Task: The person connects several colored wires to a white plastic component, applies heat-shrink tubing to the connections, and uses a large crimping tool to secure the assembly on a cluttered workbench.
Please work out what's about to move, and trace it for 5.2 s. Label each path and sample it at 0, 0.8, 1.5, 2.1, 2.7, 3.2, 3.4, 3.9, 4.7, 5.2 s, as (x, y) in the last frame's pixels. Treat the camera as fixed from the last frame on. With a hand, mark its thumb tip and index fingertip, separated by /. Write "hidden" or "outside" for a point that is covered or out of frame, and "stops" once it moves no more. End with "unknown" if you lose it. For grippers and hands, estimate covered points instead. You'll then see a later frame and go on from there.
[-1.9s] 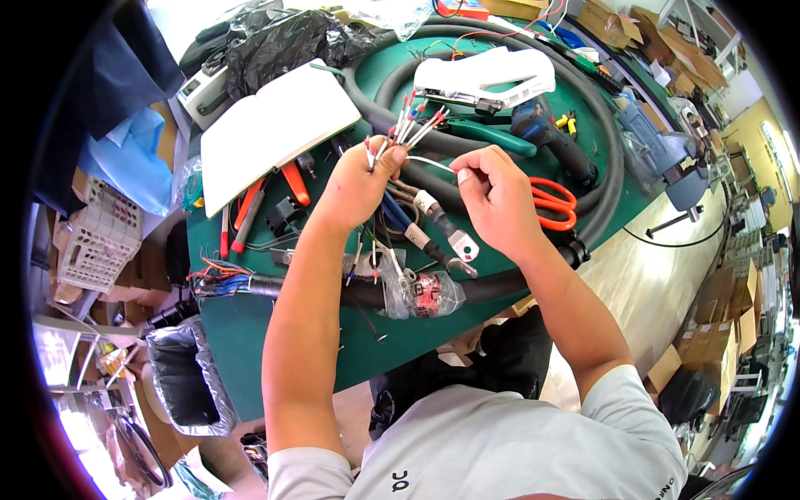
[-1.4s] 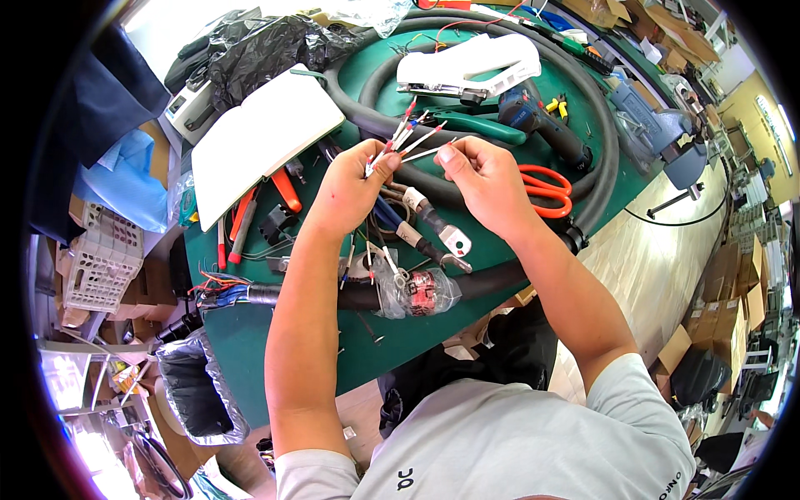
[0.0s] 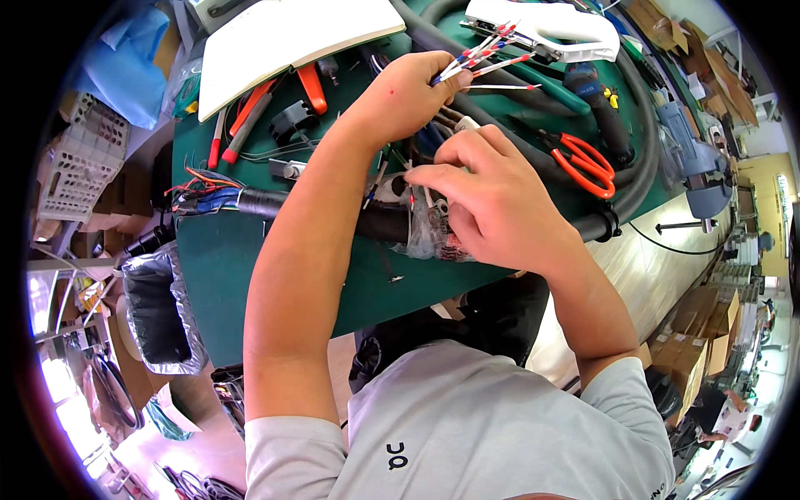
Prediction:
bundle of thin colored wires with white sleeves and ferrules: (465, 66) (470, 69) (467, 74) (470, 91) (466, 83) (429, 74) (411, 76) (414, 62) (448, 63) (453, 51)
left hand: (476, 75)/(450, 93) (477, 76)/(447, 95) (470, 81)/(446, 90) (477, 97)/(463, 89) (478, 97)/(465, 86) (446, 46)/(444, 64) (423, 30)/(431, 52) (441, 58)/(438, 73) (456, 71)/(450, 74) (445, 61)/(440, 64)
right hand: (445, 206)/(425, 178) (427, 209)/(417, 195) (528, 118)/(521, 110) (522, 122)/(517, 112) (527, 71)/(519, 60) (463, 149)/(468, 86) (457, 149)/(458, 130) (437, 84)/(474, 43) (475, 36)/(459, 45) (473, 49)/(462, 45)

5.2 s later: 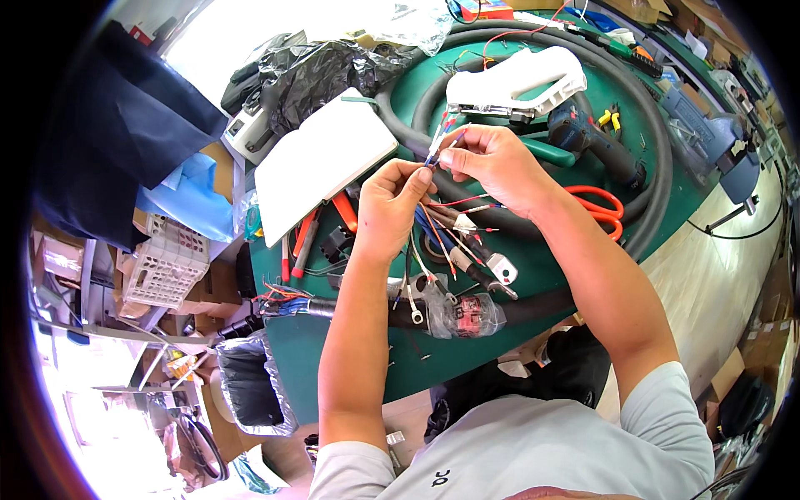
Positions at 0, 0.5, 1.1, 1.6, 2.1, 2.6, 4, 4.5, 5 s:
bundle of thin colored wires with white sleeves and ferrules: (431, 160) (434, 165) (430, 168) (434, 162) (437, 162) (435, 164) (448, 162) stops
left hand: (429, 171)/(430, 172) (425, 169)/(426, 174) (413, 162)/(418, 170) (423, 171)/(419, 171) (432, 169)/(431, 165) (428, 172)/(421, 174) (442, 176)/(433, 173) stops
right hand: (443, 155)/(436, 153) (441, 143)/(433, 149) (439, 150)/(435, 152) (442, 141)/(439, 144) (443, 144)/(436, 148) (442, 142)/(436, 144) (459, 141)/(455, 143) stops

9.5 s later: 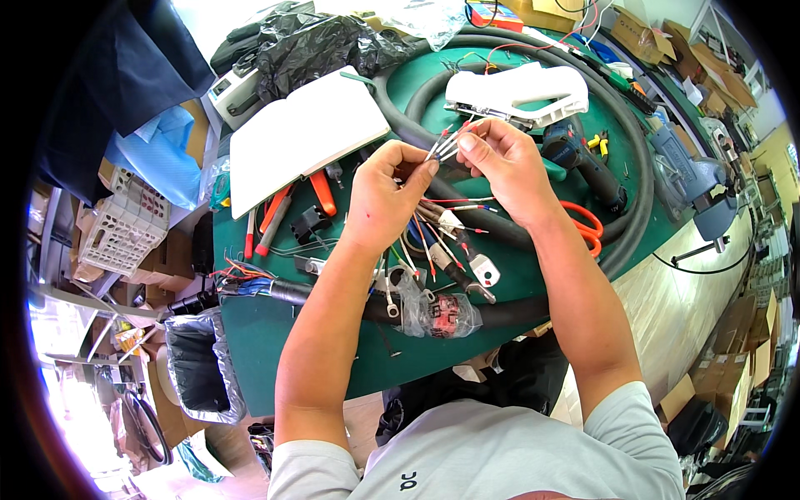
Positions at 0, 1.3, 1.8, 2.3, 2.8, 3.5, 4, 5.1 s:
right hand: (463, 135)/(459, 140) (464, 136)/(460, 143) (465, 142)/(462, 144) (466, 142)/(464, 146) (465, 144)/(460, 147) (468, 146)/(466, 150) (465, 149)/(462, 150) (484, 135)/(473, 143)

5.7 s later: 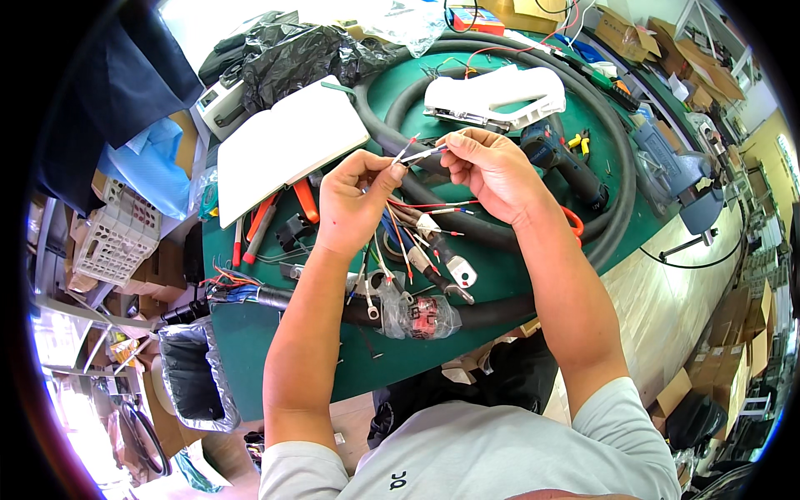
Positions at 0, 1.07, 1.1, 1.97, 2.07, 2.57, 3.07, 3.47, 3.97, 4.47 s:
left hand: (401, 169)/(397, 168) (396, 158)/(397, 174) (398, 158)/(399, 176) (399, 161)/(397, 179) (398, 159)/(399, 178) (399, 156)/(403, 187) stops
right hand: (456, 134)/(447, 144) (431, 156)/(425, 153) (431, 157)/(425, 154) (442, 145)/(433, 148) (442, 145)/(433, 148) (443, 148)/(435, 153) stops

